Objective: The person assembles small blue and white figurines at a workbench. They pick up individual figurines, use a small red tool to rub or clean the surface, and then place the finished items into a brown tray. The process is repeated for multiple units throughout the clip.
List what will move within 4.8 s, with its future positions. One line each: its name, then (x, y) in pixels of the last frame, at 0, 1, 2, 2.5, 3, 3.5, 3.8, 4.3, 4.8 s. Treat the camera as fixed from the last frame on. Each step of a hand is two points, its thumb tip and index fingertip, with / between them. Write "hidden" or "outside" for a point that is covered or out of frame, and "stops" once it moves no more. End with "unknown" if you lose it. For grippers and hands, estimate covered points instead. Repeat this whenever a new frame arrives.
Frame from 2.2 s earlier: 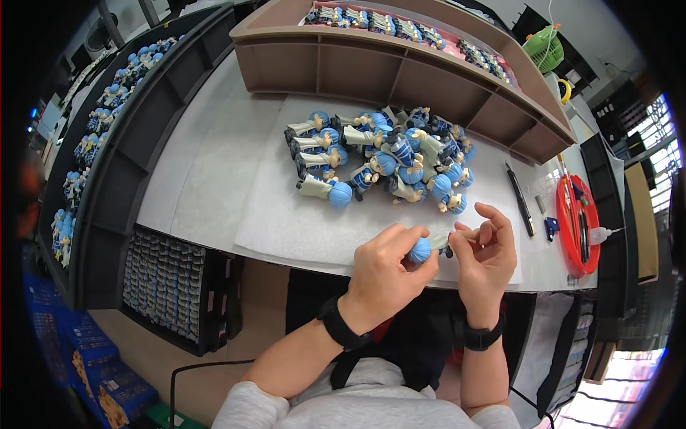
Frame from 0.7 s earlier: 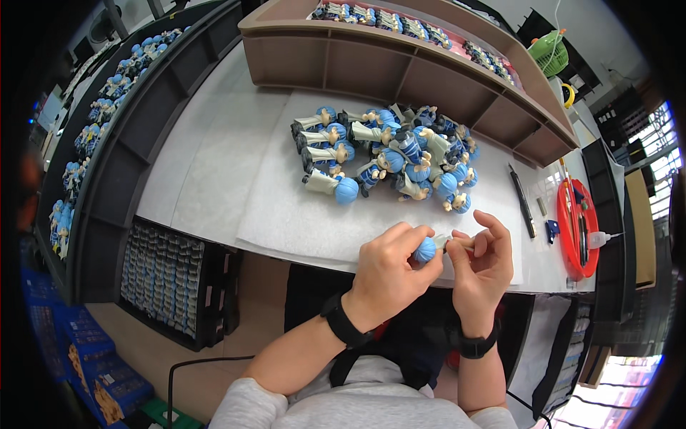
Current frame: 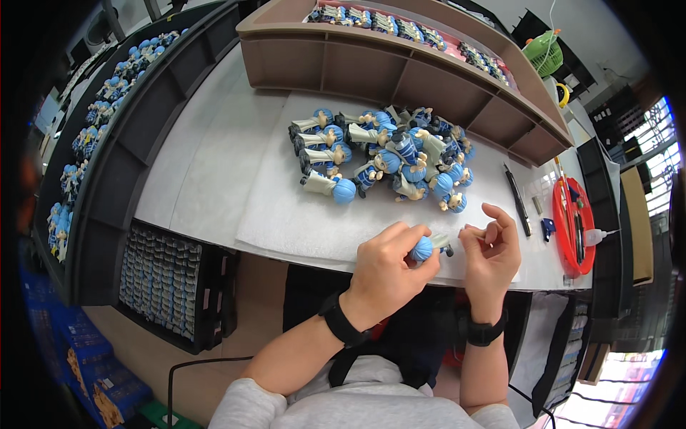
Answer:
small red sanding block: (475, 232) (491, 234) (491, 234) (491, 234) (487, 238) (484, 241) (496, 259) (488, 257) (490, 258)
left hand: (433, 254)/(428, 236) (407, 228)/(412, 208) (400, 239)/(412, 212) (408, 253)/(418, 217) (413, 261)/(418, 230) (422, 266)/(421, 237) (441, 270)/(434, 245) (442, 272)/(435, 247) (448, 262)/(435, 240)
right hand: (466, 235)/(484, 211) (456, 239)/(442, 218) (426, 268)/(450, 225) (427, 264)/(448, 225) (466, 256)/(481, 224) (480, 247)/(486, 230) (506, 254)/(494, 238) (482, 262)/(486, 249) (473, 256)/(484, 243)

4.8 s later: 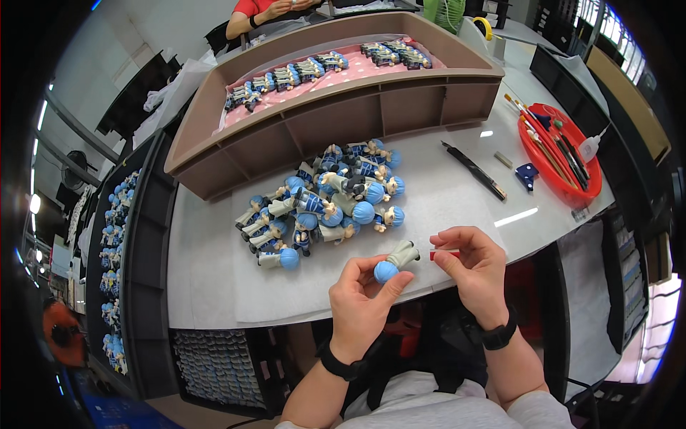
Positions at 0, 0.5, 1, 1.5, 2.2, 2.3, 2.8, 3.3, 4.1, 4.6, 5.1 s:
blue-haired figurine with white cape: (398, 261) (403, 267) (405, 270) (409, 271) (403, 267) (405, 267) (404, 265) (405, 266) stops
small red sanding block: (443, 255) (451, 240) (417, 260) (427, 263) (424, 253) (431, 244) (426, 248) (428, 252) (424, 250) (419, 256) (408, 260)
left hand: (407, 276)/(389, 260) (409, 283)/(393, 265) (410, 289)/(399, 277) (413, 288)/(403, 278) (409, 282)/(392, 276) (410, 281)/(393, 276) (411, 280)/(391, 274) (412, 281)/(392, 276) (412, 281)/(393, 277) (412, 282)/(395, 276) (414, 283)/(399, 276)
right hand: (434, 257)/(440, 238) (445, 240)/(459, 224) (414, 258)/(430, 234) (422, 259)/(444, 243) (427, 244)/(449, 230) (426, 245)/(447, 231) (424, 245)/(444, 234) (426, 244)/(444, 235) (426, 246)/(441, 238) (419, 254)/(437, 249) (423, 262)/(423, 251)

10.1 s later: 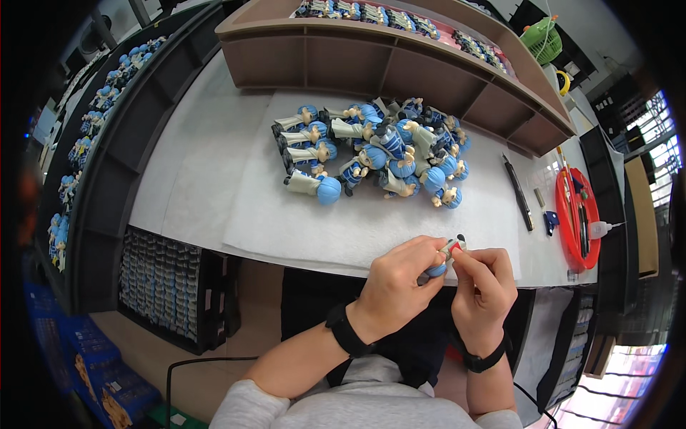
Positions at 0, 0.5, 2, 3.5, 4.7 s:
small red sanding block: (454, 250) hidden (451, 242) (471, 253) (487, 224)
left hand: (441, 269)/(439, 255) (440, 270)/(437, 253) (437, 273)/(437, 259) (439, 270)/(434, 255) (429, 255)/(422, 220)

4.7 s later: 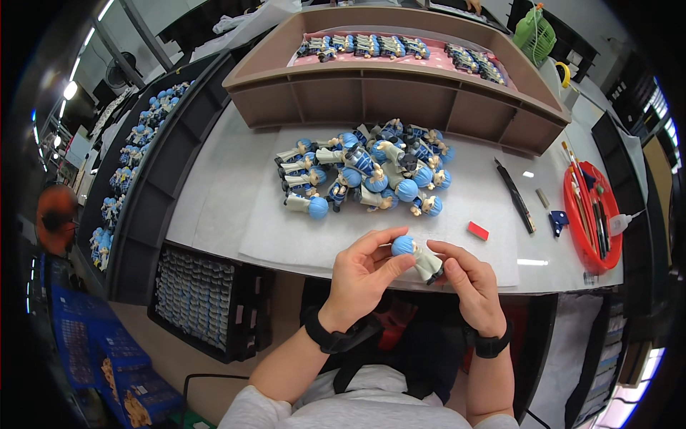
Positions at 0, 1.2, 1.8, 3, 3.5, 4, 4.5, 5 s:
blue-haired figurine with white cape: (419, 260) (407, 258) (586, 315) hidden hidden hidden hidden hidden
blue-haired figurine with white cape: (307, 205) (307, 205) (307, 205) (307, 205) (311, 207) (377, 236) (384, 234) (389, 236)
left hand: (411, 262)/(406, 230) (393, 267)/(394, 236) (380, 257)/(383, 236) (406, 286)/(413, 267) (316, 221)/(325, 194) (353, 231)/(365, 204) (366, 223)/(376, 201) (377, 234)/(380, 202)
right hand: (447, 262)/(433, 246) (429, 273)/(424, 249) (586, 317)/(586, 315) (585, 298)/(577, 298) (480, 266)/(446, 268) (396, 260)/(394, 231) (393, 266)/(400, 225) (399, 261)/(409, 220)

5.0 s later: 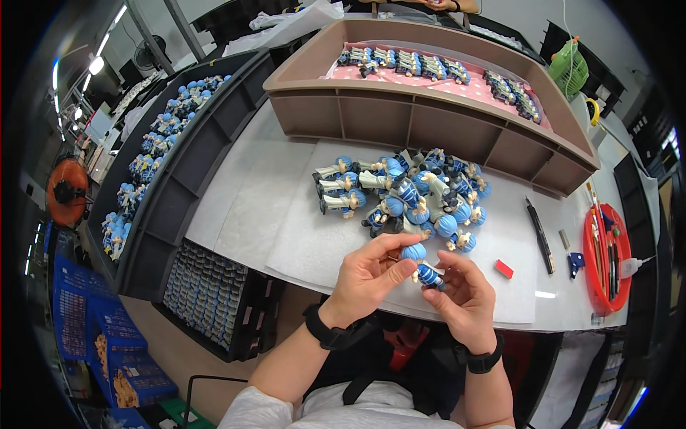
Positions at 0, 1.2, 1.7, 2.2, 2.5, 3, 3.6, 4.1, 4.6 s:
small red sanding block: (504, 268) (504, 268) (504, 268) (504, 268) (504, 268) (502, 289) (470, 296) (464, 291) (445, 295)
blue-haired figurine with white cape: (423, 268) (424, 266) (424, 266) (420, 272) (426, 286) stops
left hand: (412, 266)/(418, 234) (409, 276)/(408, 238) (409, 276)/(410, 241) (416, 285)/(422, 253) (421, 297)/(430, 276) (422, 296)/(432, 278) stops
right hand: (428, 292)/(442, 253) (447, 283)/(446, 250) (446, 285)/(446, 251) (439, 283)/(442, 255) (490, 273)/(499, 251) (514, 287)/(506, 271) (473, 296)/(475, 278) (468, 288)/(470, 275) (450, 290)/(458, 278)

